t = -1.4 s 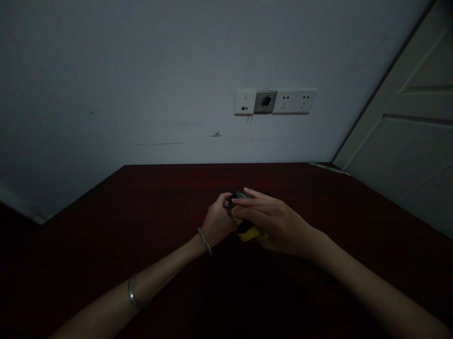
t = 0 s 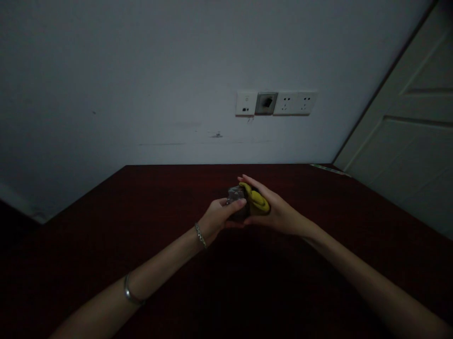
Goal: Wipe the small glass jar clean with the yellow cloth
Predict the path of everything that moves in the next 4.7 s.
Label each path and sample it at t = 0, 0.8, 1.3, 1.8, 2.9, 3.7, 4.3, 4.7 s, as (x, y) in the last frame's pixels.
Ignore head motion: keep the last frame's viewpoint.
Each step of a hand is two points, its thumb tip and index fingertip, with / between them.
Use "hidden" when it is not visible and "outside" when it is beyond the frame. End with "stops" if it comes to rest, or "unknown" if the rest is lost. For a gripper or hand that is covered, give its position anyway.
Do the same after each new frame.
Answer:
small glass jar: (237, 200) (246, 196) (242, 201) (236, 199) (236, 204) (238, 208) (229, 198) (240, 211)
yellow cloth: (257, 200) (259, 206) (257, 208) (255, 208) (264, 207) (263, 206) (261, 211) (264, 207)
left hand: (247, 202)/(247, 203) (247, 209)/(231, 184) (250, 226)/(236, 185) (248, 220)/(235, 190) (251, 227)/(233, 191) (253, 233)/(237, 194) (243, 217)/(227, 187) (252, 236)/(240, 195)
right hand: (246, 220)/(242, 176) (243, 204)/(247, 177) (239, 204)/(241, 189) (242, 198)/(244, 183) (257, 208)/(241, 191) (256, 204)/(242, 190) (257, 212)/(239, 198) (257, 203)/(243, 193)

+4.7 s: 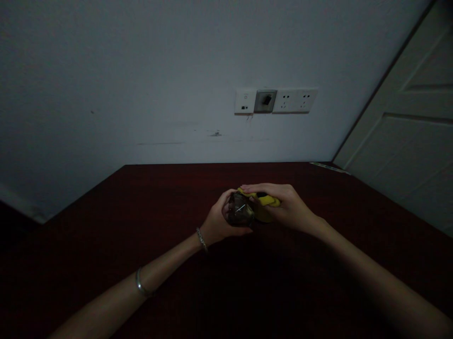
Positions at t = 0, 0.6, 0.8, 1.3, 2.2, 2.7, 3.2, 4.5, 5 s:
yellow cloth: (264, 204) (263, 207) (265, 201) (268, 208) (269, 201) (266, 205) (264, 203) (269, 203) (258, 217)
left hand: (253, 234)/(240, 193) (248, 227)/(234, 193) (253, 236)/(241, 196) (252, 233)/(240, 195) (254, 236)/(243, 194) (252, 228)/(239, 191) (252, 220)/(240, 192) (252, 222)/(237, 191) (256, 228)/(241, 193)
right hand: (257, 201)/(243, 191) (256, 201)/(245, 193) (256, 196)/(245, 188) (261, 206)/(245, 197) (261, 199)/(248, 191) (260, 205)/(245, 195) (259, 200)/(249, 189) (265, 202)/(250, 190) (264, 214)/(236, 203)

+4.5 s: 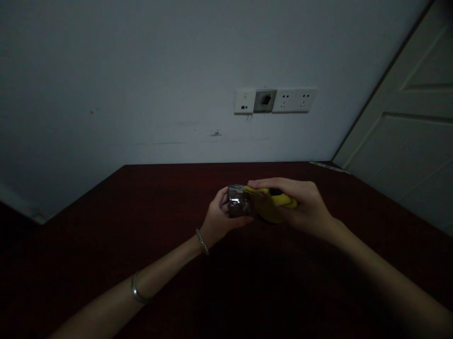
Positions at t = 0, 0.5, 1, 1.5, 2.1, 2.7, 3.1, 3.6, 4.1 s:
yellow cloth: (272, 202) (260, 216) (258, 212) (253, 228) (263, 212) (268, 202) (260, 215) (261, 214) (263, 212)
right hand: (267, 201)/(252, 189) (266, 213)/(238, 203) (266, 210)/(240, 198) (264, 221)/(237, 218) (263, 207)/(241, 196) (263, 204)/(247, 190) (264, 210)/(239, 198) (262, 213)/(240, 205) (263, 212)/(241, 200)

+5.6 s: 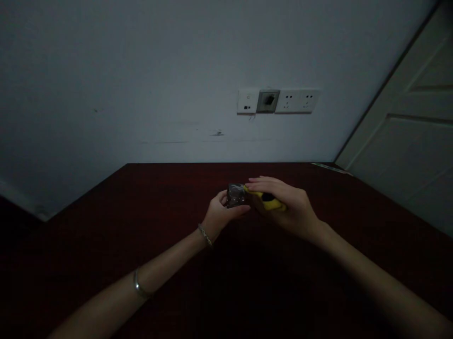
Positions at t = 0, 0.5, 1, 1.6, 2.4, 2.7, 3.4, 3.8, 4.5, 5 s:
small glass jar: (237, 196) (240, 199) (241, 201) (244, 201) (240, 204) (242, 206) (240, 202) (239, 201) (237, 199) (243, 207)
yellow cloth: (266, 202) (260, 200) (257, 205) (262, 206) (268, 202) (266, 203) (267, 205) (265, 205) (263, 205) (267, 205)
left hand: (251, 208)/(240, 194) (252, 203)/(251, 201) (250, 200)/(251, 204) (254, 226)/(236, 183) (251, 227)/(239, 191) (254, 230)/(241, 193) (251, 225)/(237, 190) (252, 223)/(238, 188) (250, 219)/(235, 188) (254, 232)/(242, 192)
right hand: (263, 203)/(246, 192) (249, 212)/(243, 180) (243, 221)/(245, 177) (244, 208)/(249, 174) (257, 189)/(251, 180) (256, 193)/(249, 181) (258, 195)/(250, 186) (256, 199)/(245, 187) stops

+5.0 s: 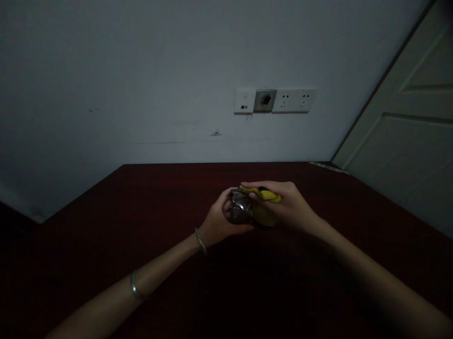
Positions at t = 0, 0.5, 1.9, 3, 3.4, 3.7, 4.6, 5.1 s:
small glass jar: (241, 206) (241, 206) (240, 203) (237, 202) (241, 208) (236, 205) (234, 194) (239, 197)
yellow cloth: (265, 203) (268, 203) (264, 203) (257, 219) (259, 212) (254, 221) (255, 224) (265, 201)
left hand: (253, 231)/(240, 191) (253, 231)/(240, 192) (251, 225)/(240, 193) (250, 223)/(237, 193) (255, 232)/(241, 191) (254, 224)/(242, 192) (245, 211)/(234, 190) (252, 214)/(243, 191)
right hand: (253, 195)/(243, 185) (256, 194)/(245, 186) (261, 201)/(243, 193) (260, 215)/(237, 209) (264, 208)/(240, 197) (260, 215)/(234, 208) (258, 218)/(232, 205) (259, 200)/(247, 186)

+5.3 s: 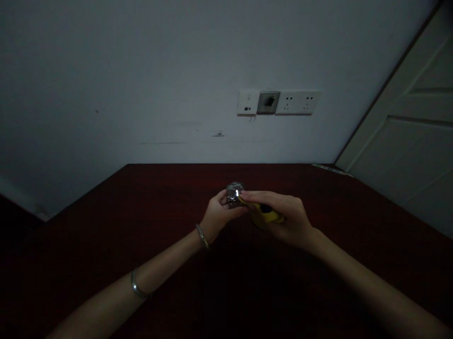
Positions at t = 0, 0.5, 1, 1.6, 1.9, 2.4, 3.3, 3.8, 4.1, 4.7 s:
small glass jar: (235, 194) (242, 200) (238, 196) (237, 200) (240, 199) (239, 197) (244, 199) (241, 200) (242, 200) (249, 195)
yellow cloth: (266, 214) (269, 202) (265, 221) (254, 224) (252, 231) (251, 224) (274, 202) (260, 205) (258, 207) (267, 200)
left hand: (250, 211)/(241, 192) (254, 220)/(244, 194) (249, 215)/(241, 193) (253, 217)/(245, 194) (249, 210)/(242, 193) (244, 203)/(241, 190) (255, 219)/(247, 193) (248, 203)/(248, 201) (249, 203)/(250, 204) (256, 227)/(239, 183)
right hand: (261, 213)/(244, 201) (266, 202)/(250, 189) (259, 217)/(240, 206) (253, 218)/(237, 211) (250, 224)/(235, 218) (247, 231)/(230, 224) (266, 201)/(253, 189) (247, 224)/(244, 181) (242, 224)/(244, 180) (245, 206)/(253, 171)

